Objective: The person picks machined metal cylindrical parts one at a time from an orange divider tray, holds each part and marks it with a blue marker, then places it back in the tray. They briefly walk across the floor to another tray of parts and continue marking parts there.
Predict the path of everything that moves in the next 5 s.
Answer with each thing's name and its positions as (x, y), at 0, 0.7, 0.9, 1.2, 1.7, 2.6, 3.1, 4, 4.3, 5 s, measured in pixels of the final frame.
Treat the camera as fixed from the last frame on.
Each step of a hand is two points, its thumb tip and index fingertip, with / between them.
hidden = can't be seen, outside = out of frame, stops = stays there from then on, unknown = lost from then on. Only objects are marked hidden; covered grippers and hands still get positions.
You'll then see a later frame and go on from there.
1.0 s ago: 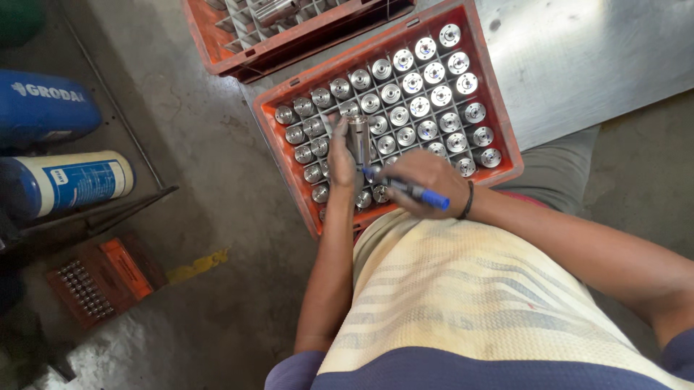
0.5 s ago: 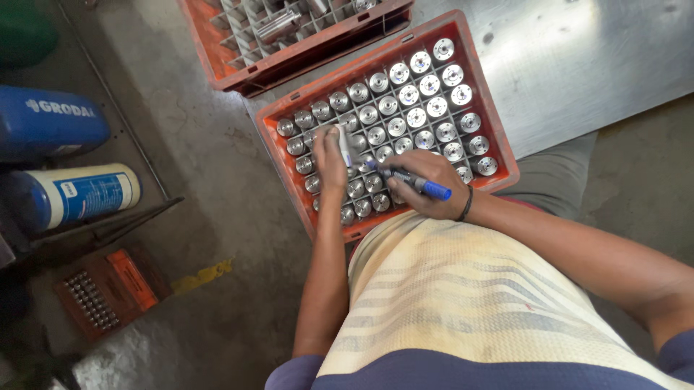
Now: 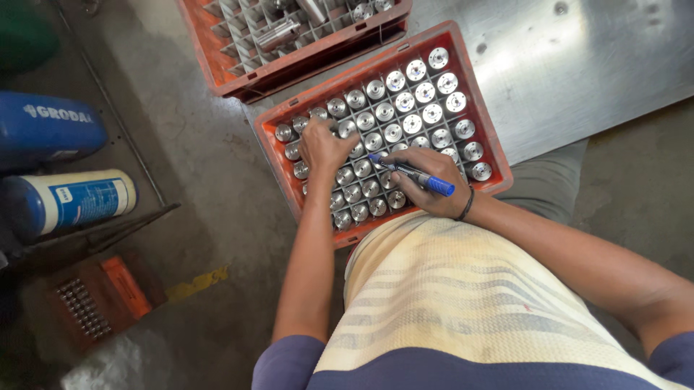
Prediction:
blue marker: (413, 174) (421, 173) (404, 175) (415, 175) (419, 173) (404, 180) (407, 184) (393, 192) (403, 184) (407, 178)
machined metal cylinder: (346, 128) (328, 128) (353, 130) (363, 144) (343, 130) hidden hidden (344, 127) stops
machined metal cylinder: (336, 107) (336, 107) (336, 107) (336, 107) (336, 107) (358, 138) (349, 140) (336, 108) stops
machined metal cylinder: (319, 114) (319, 114) (319, 114) (319, 114) (319, 114) (319, 114) (319, 114) (329, 140) (347, 152) (316, 122)
left hand: (356, 134)/(337, 125) (326, 120)/(315, 110) (337, 107)/(360, 104) (355, 120)/(364, 117) (351, 127)/(339, 121) (342, 120)/(351, 107) (345, 121)/(349, 116) (312, 117)/(331, 112) (332, 127)/(346, 123) (325, 138)/(289, 114)
right hand: (394, 176)/(389, 158) (398, 177)/(392, 160) (387, 177)/(378, 159) (393, 184)/(386, 169) (400, 174)/(393, 155) (384, 184)/(376, 168) (389, 182)/(383, 167) (378, 192)/(368, 176) (382, 191)/(374, 174) (387, 180)/(380, 163)

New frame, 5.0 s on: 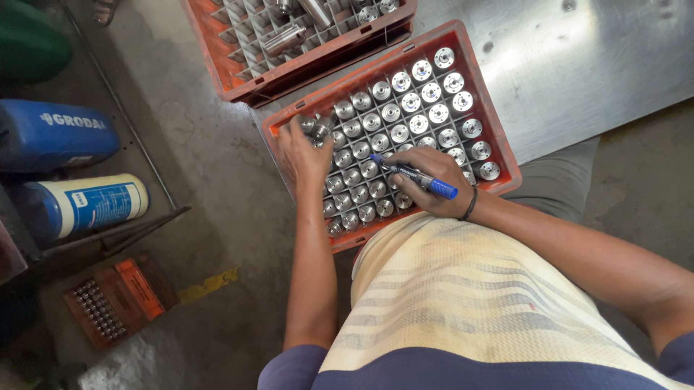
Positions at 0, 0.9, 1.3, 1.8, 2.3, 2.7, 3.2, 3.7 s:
blue marker: (415, 177) (393, 183) (398, 191) (404, 179) (406, 182) (403, 187) (401, 183) (403, 177)
machined metal cylinder: (308, 126) (337, 149) (351, 159) (308, 124) stops
machined metal cylinder: (318, 144) (318, 144) (318, 144) (318, 144) (299, 142) (347, 154) (318, 146) (317, 142)
left hand: (333, 139)/(298, 116) (320, 124)/(330, 112) (344, 134)/(341, 124) (305, 129)/(295, 119) (296, 138)/(291, 127) (327, 134)/(345, 131) (324, 141)/(309, 135) (338, 169)/(313, 155)
right hand: (396, 179)/(388, 162) (377, 187)/(369, 171) (384, 190)/(375, 174) (387, 181)/(378, 166) (387, 187)/(379, 168) (384, 194)/(374, 177) (385, 187)/(377, 170) (386, 182)/(377, 165)

